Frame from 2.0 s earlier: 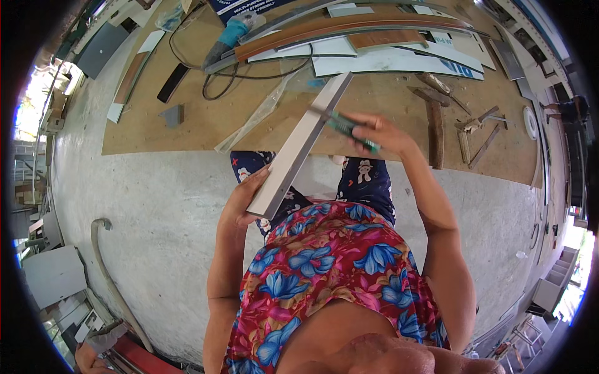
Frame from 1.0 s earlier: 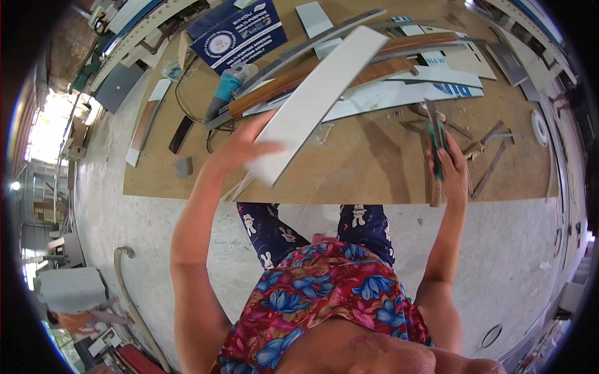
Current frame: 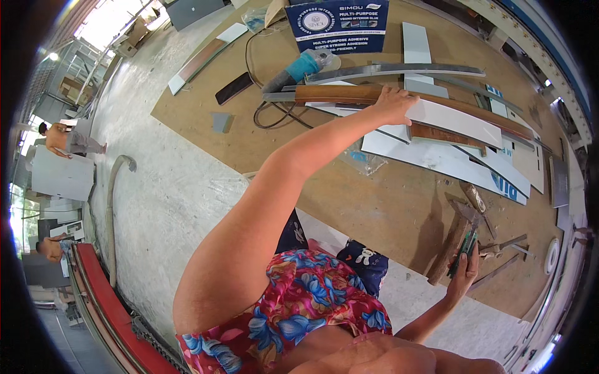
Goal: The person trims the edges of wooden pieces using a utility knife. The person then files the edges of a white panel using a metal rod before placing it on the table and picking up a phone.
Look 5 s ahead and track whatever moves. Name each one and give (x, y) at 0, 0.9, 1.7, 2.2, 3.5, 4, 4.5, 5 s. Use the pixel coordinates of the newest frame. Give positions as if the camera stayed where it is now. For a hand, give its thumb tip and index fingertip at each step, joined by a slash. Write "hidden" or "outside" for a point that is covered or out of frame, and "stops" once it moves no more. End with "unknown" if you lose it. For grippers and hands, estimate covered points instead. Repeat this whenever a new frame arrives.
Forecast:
green utility knife: (465, 247) (419, 238) (410, 209) (422, 213) (435, 220) (421, 210) (418, 210) (416, 208)
brown wood-grain board with green edges: (201, 59) (201, 59) (201, 59) (201, 59) (206, 61) (190, 91) (253, 142) (363, 202)
left hand: (410, 128)/(418, 100) (310, 187)/(313, 176) (214, 139)/(212, 134) (202, 83)/(196, 78) (206, 83)/(191, 76) (177, 116)/(179, 111) (213, 182)/(243, 174) (322, 200)/(325, 204)
right hand: (466, 256)/(475, 243) (415, 248)/(424, 237) (404, 222)/(414, 208) (415, 225)/(427, 219) (424, 229)/(433, 229) (413, 220)/(420, 218) (413, 214)/(411, 217) (408, 224)/(412, 212)

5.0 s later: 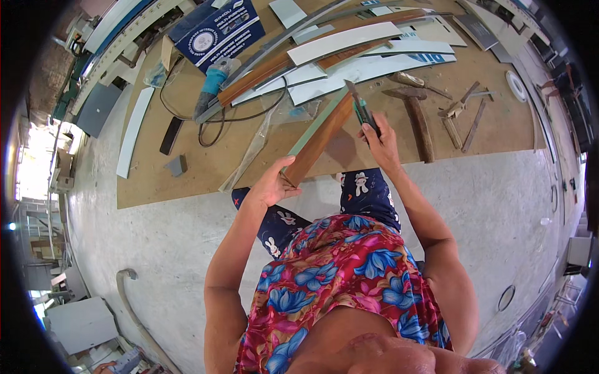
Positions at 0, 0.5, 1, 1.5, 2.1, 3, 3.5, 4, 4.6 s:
green utility knife: (362, 110) (331, 107) (323, 157) (360, 108) (336, 140) (364, 136) (402, 109) (345, 175) (379, 112)
brown wood-grain board with green edges: (319, 137) (320, 134) (319, 126) (322, 126) (331, 120) (340, 131) (313, 126) (313, 135) (315, 133)
left hand: (288, 158)/(295, 167) (294, 169)/(289, 169) (299, 165)/(282, 180) (299, 165)/(287, 178) (304, 161)/(291, 151) (306, 168)/(304, 151) (297, 157)/(289, 161) (273, 157)/(282, 159) (268, 162)/(275, 160)
right hand: (366, 125)/(362, 116) (340, 121)/(337, 102) (336, 168)/(328, 150) (365, 113)/(357, 105) (357, 158)/(344, 132) (382, 135)/(371, 120) (402, 115)/(401, 101) (356, 184)/(345, 167) (379, 117)/(376, 107)

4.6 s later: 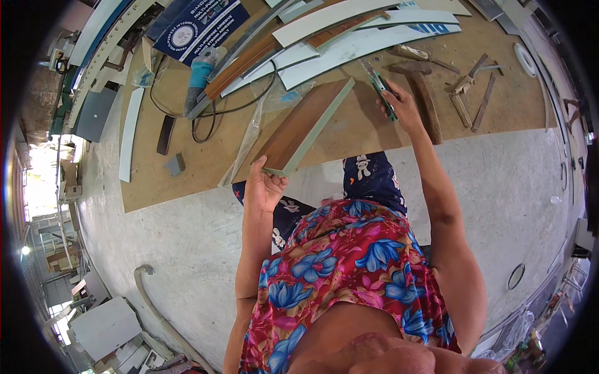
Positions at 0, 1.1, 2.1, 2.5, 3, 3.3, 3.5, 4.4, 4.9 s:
green utility knife: (380, 90) (356, 87) (375, 114) (363, 156) (393, 138) (390, 143) (384, 143) (388, 101) (405, 104)
brown wood-grain board with green edges: (306, 125) (300, 119) (324, 125) (325, 142) (315, 150) (318, 149) (316, 151) (314, 136) (327, 137)
left hand: (262, 156)/(270, 152) (257, 159)/(271, 150) (287, 164)/(280, 150) (281, 183)/(291, 163) (271, 182)/(280, 162) (281, 184)/(270, 155) (273, 171)/(268, 146) (298, 169)/(284, 155) (305, 174)/(292, 163)
right hand: (380, 95)/(376, 84) (360, 96)/(353, 83) (382, 125)/(377, 107) (382, 157)/(372, 140) (400, 144)/(394, 129) (394, 146)/(389, 134) (388, 146)/(383, 135) (391, 105)/(385, 96) (402, 106)/(398, 93)

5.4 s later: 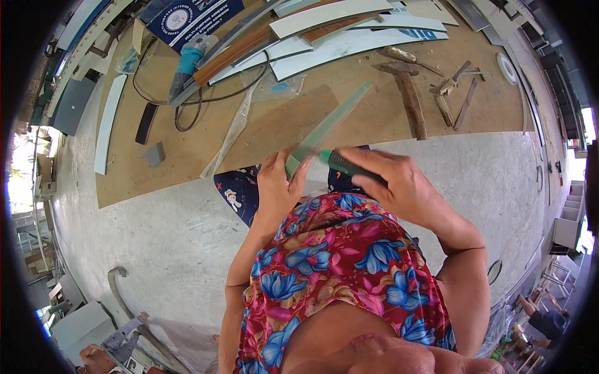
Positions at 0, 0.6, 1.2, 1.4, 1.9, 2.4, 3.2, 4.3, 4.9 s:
green utility knife: (342, 164) (393, 116) (388, 113) (337, 147) (384, 123) (343, 135) (389, 113) (358, 113) (343, 123)
brown wood-grain board with green edges: (328, 126) (328, 138) (302, 133) (304, 134) (303, 136) (322, 125) (326, 7) stops
left hand: (306, 163)/(292, 149) (306, 170)/(299, 154) (271, 148)/(266, 138) (271, 154)/(270, 146) (269, 153)/(266, 145) (301, 154)/(289, 134) (283, 13)/(278, 12) (100, 290)/(176, 286) outside/(207, 357)
right hand: (360, 177)/(347, 147) (404, 114)/(397, 101) (392, 121)/(387, 107) (349, 154)/(341, 138) (384, 126)/(381, 118) (363, 132)/(348, 113) (395, 116)/(388, 107) (360, 116)/(352, 110) (343, 129)/(337, 117)

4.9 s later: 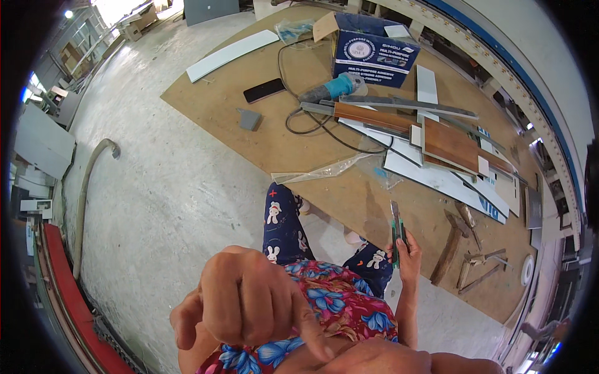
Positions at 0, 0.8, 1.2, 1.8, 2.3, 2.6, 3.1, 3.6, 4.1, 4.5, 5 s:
green utility knife: (398, 235) (396, 231) (426, 200) (443, 146) (448, 150) stops
large white panel: (230, 53) (230, 53) (230, 53) (230, 53) (230, 53) (230, 53) (230, 53) (230, 53) (230, 53) (204, 81) (208, 75)
left hand: (164, 333)/(228, 333) (191, 316)/(231, 322) (208, 236)/(222, 257) (176, 320)/(195, 303) outside/(194, 352) (145, 350)/(170, 333) (166, 98)/(170, 92) (180, 88)/(178, 83) (190, 85)/(191, 87) (201, 86)/(195, 91) (200, 84)/(198, 83)
right hand: (398, 240)/(400, 227) (398, 237)/(396, 228) (425, 206)/(427, 197) (439, 157)/(448, 144) (426, 166)/(439, 152) (389, 201)/(397, 183) (365, 224)/(371, 205) (367, 230)/(372, 214) (371, 230)/(376, 214) stops

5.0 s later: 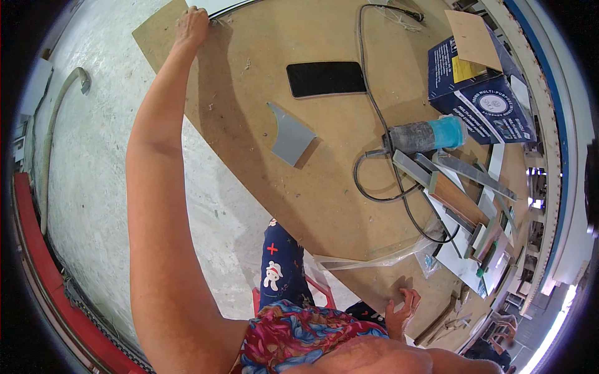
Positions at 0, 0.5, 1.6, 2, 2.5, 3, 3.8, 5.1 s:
large white panel: (220, 6) (207, 61) outside (428, 230) (425, 189) (397, 268) (425, 295) (402, 254)
left hand: (202, 18)/(199, 15) (190, 131)/(182, 133) (200, 254)/(206, 232) (361, 315)/(369, 303) (404, 331)/(422, 332) (411, 319)/(418, 309) (426, 311)/(428, 304) (438, 307)/(438, 297)
right hand: (392, 304)/(402, 291) (392, 299)/(402, 288) (390, 298)/(395, 284) (445, 315)/(434, 300) (459, 330)/(463, 327) (442, 324)/(449, 319) (434, 326)/(434, 331) (410, 348)/(432, 337)

